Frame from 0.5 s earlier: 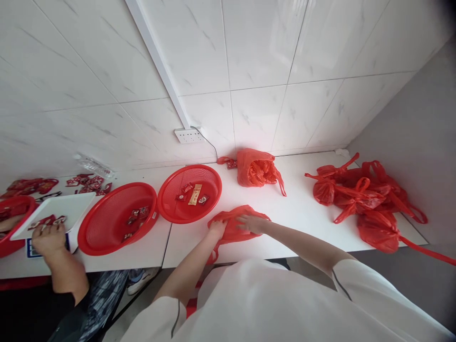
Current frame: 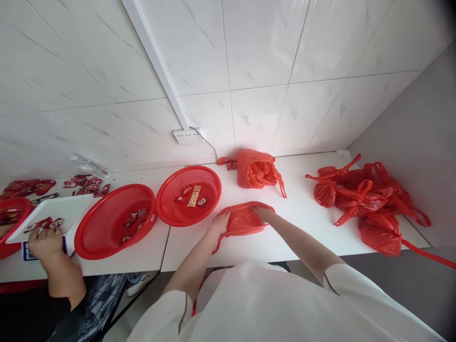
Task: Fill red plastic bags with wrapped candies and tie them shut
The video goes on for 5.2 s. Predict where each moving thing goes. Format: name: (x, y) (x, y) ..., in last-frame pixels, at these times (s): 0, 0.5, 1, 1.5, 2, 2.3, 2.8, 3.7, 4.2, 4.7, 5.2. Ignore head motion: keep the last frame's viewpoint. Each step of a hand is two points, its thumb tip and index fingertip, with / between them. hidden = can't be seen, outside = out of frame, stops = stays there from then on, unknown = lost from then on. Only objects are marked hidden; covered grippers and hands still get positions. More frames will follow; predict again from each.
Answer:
red plastic bag with handles: (242, 219) (241, 217) (236, 219) (244, 209) (242, 213) stops
red plastic colander basket: (188, 196) (188, 196) (188, 196) (196, 189) (209, 185) (223, 195) (201, 193) (171, 201) (176, 200) (212, 201) (199, 207)
gold wrapped candy bar: (194, 196) (194, 196) (194, 196) (199, 183) (223, 212) (224, 210) (226, 208) (204, 203) (206, 203) (235, 204) (226, 206)
bunch of red wrapped candies: (183, 194) (183, 194) (183, 194) (189, 173) (216, 203) (219, 216) (260, 191) (253, 218) (244, 203) stops
dark red wrapped candy: (202, 201) (202, 201) (202, 201) (210, 204) (212, 210) (213, 214) (215, 220) (195, 222) (198, 222) (215, 236) (228, 235)
left hand: (230, 239)/(233, 214) (235, 223)/(233, 213) (196, 219)/(199, 219) (197, 222)/(198, 218) (207, 228)/(201, 215) (220, 235)/(219, 224) (203, 235)/(196, 223) (182, 239)/(174, 232) (184, 238)/(177, 230) (212, 239)/(207, 229) (199, 243)/(196, 235)
right hand: (261, 224)/(250, 207) (260, 220)/(247, 205) (258, 221)/(245, 207) (260, 207)/(254, 198) (224, 211)/(221, 202) (220, 227)/(220, 208) (252, 189)/(249, 189) (249, 213)/(249, 212) (252, 198)/(251, 195) (212, 242)/(210, 239) (227, 244)/(219, 245)

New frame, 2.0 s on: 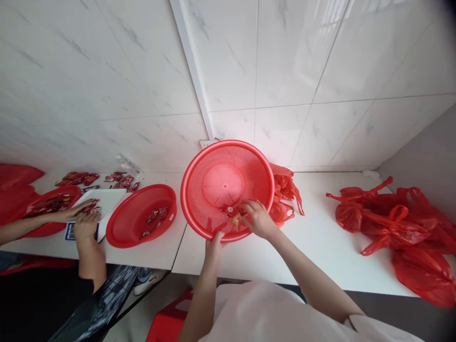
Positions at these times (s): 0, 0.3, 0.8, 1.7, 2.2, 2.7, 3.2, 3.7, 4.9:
red plastic colander basket: (227, 190) (240, 201) (220, 197) (193, 201) (197, 200) (230, 205) (216, 210) (201, 207) (200, 206)
gold wrapped candy bar: (237, 219) (239, 217) (241, 215) (221, 207) (223, 207) (251, 211) (242, 213) (224, 211) (257, 209)
bunch of red wrapped candies: (232, 209) (234, 222) (277, 201) (267, 229) (259, 212) (259, 212) (259, 212) (259, 212) hidden
dark red wrapped candy: (227, 215) (227, 219) (229, 226) (210, 225) (213, 225) (228, 241) (240, 242) (264, 211) hidden
left hand: (222, 231)/(217, 217) (234, 240)/(233, 229) (218, 237)/(212, 225) (198, 237)/(192, 230) (200, 238)/(195, 228) (226, 243)/(222, 232) (214, 245)/(211, 236) (201, 241)/(196, 235) (192, 239)/(182, 230)
right hand: (240, 217)/(238, 208) (234, 232)/(236, 214) (270, 198)/(266, 198) (263, 223)/(263, 222) (267, 208)/(266, 205) (226, 246)/(223, 243) (240, 250)/(233, 250) (265, 210)/(269, 204) (262, 208)/(258, 210)

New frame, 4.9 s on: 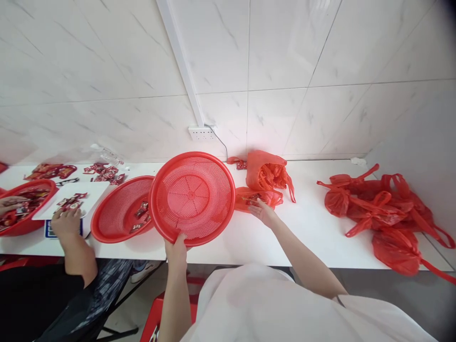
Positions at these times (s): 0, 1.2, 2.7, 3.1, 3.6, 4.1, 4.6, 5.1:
red plastic bag with handles: (255, 200) (255, 200) (255, 200) (255, 200) (255, 200) (255, 201) (276, 202) (269, 214)
red plastic colander basket: (192, 199) (223, 231) (134, 209) stops
red plastic colander basket: (126, 209) (126, 209) (190, 199) (195, 179) (199, 178) stops
left hand: (186, 232)/(174, 224) (150, 222)/(149, 225) (173, 237)/(172, 233) (189, 205)/(188, 204) (199, 205)/(201, 205) (236, 208)/(233, 209) (233, 198)/(231, 208) (209, 239)/(212, 237)
right hand: (256, 198)/(252, 201) (248, 248)/(244, 246) (194, 238)/(192, 239) (260, 239)/(255, 239) (274, 222)/(272, 227) (279, 199)/(276, 198) (307, 184)/(305, 181) (298, 212)/(309, 200)

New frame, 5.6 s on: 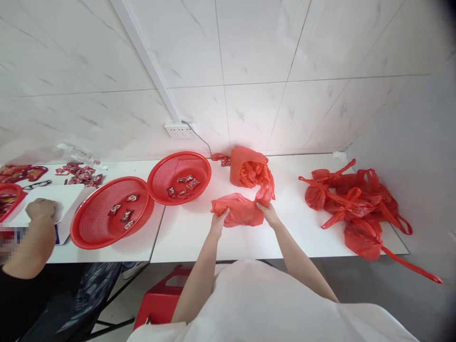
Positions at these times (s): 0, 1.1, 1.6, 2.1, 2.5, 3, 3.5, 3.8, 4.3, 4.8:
red plastic bag with handles: (240, 209) hidden (243, 231) (244, 244) (241, 239) (237, 224) (243, 227) (241, 234) (239, 237) (239, 233)

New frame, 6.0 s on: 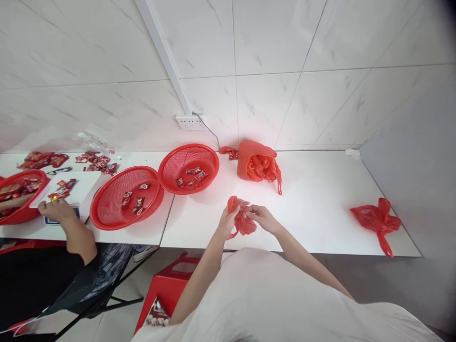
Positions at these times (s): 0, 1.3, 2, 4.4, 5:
red plastic bag with handles: (244, 221) (243, 222) (249, 205) (342, 200) (342, 200)
left hand: (241, 205)/(243, 203) (236, 198)/(242, 206) (224, 198)/(225, 207) (218, 225)/(223, 229) (218, 225)/(224, 230)
right hand: (246, 213)/(245, 215) (248, 207)/(248, 209) (264, 198)/(273, 210) unknown

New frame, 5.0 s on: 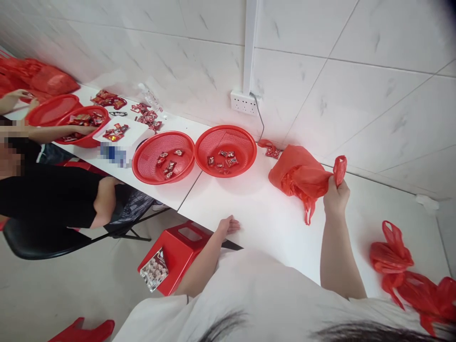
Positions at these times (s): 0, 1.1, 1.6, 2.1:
red plastic bag with handles: (338, 172) (270, 207) (265, 202) (271, 208)
left hand: (233, 215)/(237, 222) (232, 194)/(227, 200) (230, 198)/(230, 197) (260, 212)/(257, 210)
right hand: (329, 175)/(324, 178) (318, 204)/(307, 207) (295, 208)/(292, 207) (291, 212)/(292, 217)

